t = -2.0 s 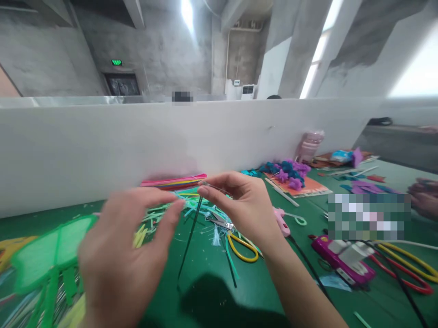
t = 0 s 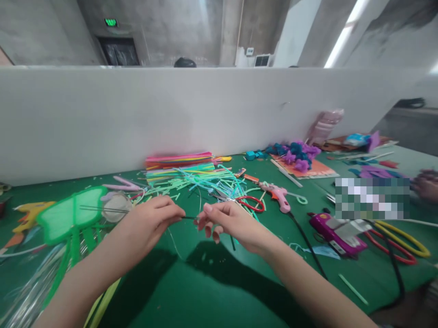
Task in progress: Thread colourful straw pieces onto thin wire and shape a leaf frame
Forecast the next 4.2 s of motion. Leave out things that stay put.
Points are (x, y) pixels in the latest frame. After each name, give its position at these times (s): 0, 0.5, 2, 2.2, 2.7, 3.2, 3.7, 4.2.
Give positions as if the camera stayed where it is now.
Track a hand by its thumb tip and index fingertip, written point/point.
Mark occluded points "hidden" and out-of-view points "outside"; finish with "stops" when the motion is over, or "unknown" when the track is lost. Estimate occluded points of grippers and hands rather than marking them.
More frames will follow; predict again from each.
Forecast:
green stem with thin wire loop: (185, 217) (189, 233) (184, 214) (181, 218) (177, 230) (188, 242) (190, 239) (190, 236)
left hand: (176, 214)/(185, 220) (194, 235)/(199, 237) (159, 201)/(173, 200) (163, 219)/(164, 211) (163, 232)/(158, 238) (194, 253)/(194, 253) (201, 256)/(210, 258) (205, 265)/(210, 267)
right hand: (201, 205)/(198, 225) (202, 232)/(204, 237) (232, 221)/(238, 226) (228, 223)/(234, 228) (216, 238)/(223, 242) (211, 243)/(211, 267) (214, 243)/(217, 272) (277, 196)/(284, 210)

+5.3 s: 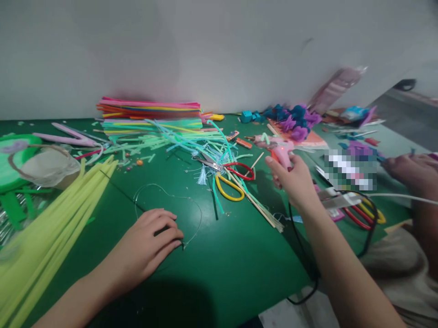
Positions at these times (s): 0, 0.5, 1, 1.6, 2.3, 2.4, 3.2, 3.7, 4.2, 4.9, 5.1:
pink hot glue gun: (280, 152) (227, 218) (225, 224) (225, 224) (226, 222) (226, 222) (225, 224) (228, 221) (229, 224) (268, 179) (282, 176)
right hand: (264, 161)/(270, 161) (228, 230)/(237, 217) (231, 232)/(238, 225) (230, 234)/(237, 225) (232, 233)/(238, 223) (233, 233)/(238, 223) (233, 234)/(237, 224) (229, 233)/(238, 223) (231, 233)/(240, 224) (265, 184)/(270, 193) (279, 180)/(286, 194)

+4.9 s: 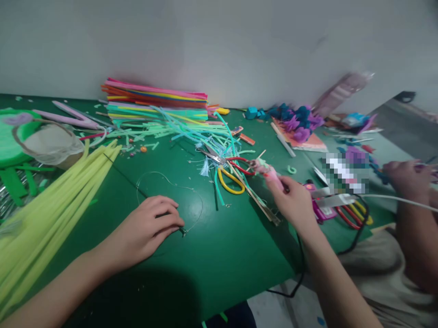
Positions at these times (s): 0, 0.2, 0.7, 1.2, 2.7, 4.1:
pink hot glue gun: (270, 174) (284, 172) (287, 179) (286, 178) (278, 180) (278, 180)
right hand: (267, 179)/(271, 187) (280, 176)/(285, 190) (283, 184)/(288, 188) (281, 181)/(291, 188) (196, 226)/(193, 229) (199, 220)/(194, 228)

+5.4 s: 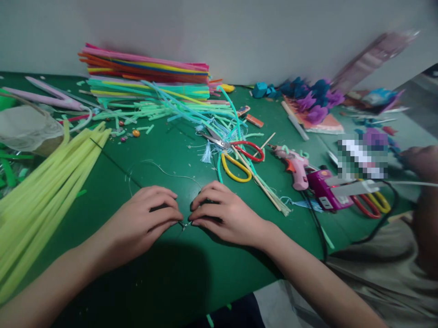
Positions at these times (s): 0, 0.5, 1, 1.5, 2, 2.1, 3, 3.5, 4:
right hand: (194, 221)/(189, 222) (190, 225)/(187, 221) (201, 229)/(194, 224) (202, 235)/(194, 231) (191, 229)/(188, 220) (190, 230)/(188, 220) (192, 244)/(191, 224) (196, 235)/(196, 231) (199, 273)/(189, 234)

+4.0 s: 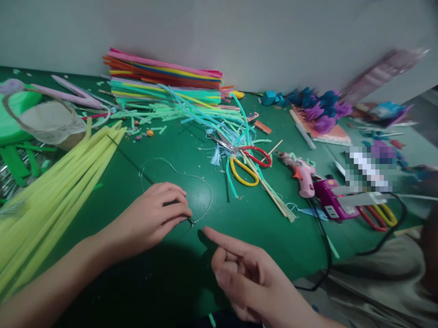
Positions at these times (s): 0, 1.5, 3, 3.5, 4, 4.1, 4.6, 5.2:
right hand: (211, 269)/(199, 232) (209, 260)/(195, 239) (204, 214)/(200, 218) stops

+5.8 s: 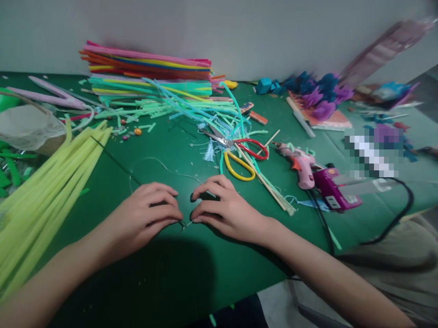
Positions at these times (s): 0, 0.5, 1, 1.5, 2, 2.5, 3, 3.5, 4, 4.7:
right hand: (196, 218)/(193, 219) (198, 212)/(192, 220) (198, 212)/(191, 221) (194, 225)/(189, 218) (188, 229)/(187, 226) stops

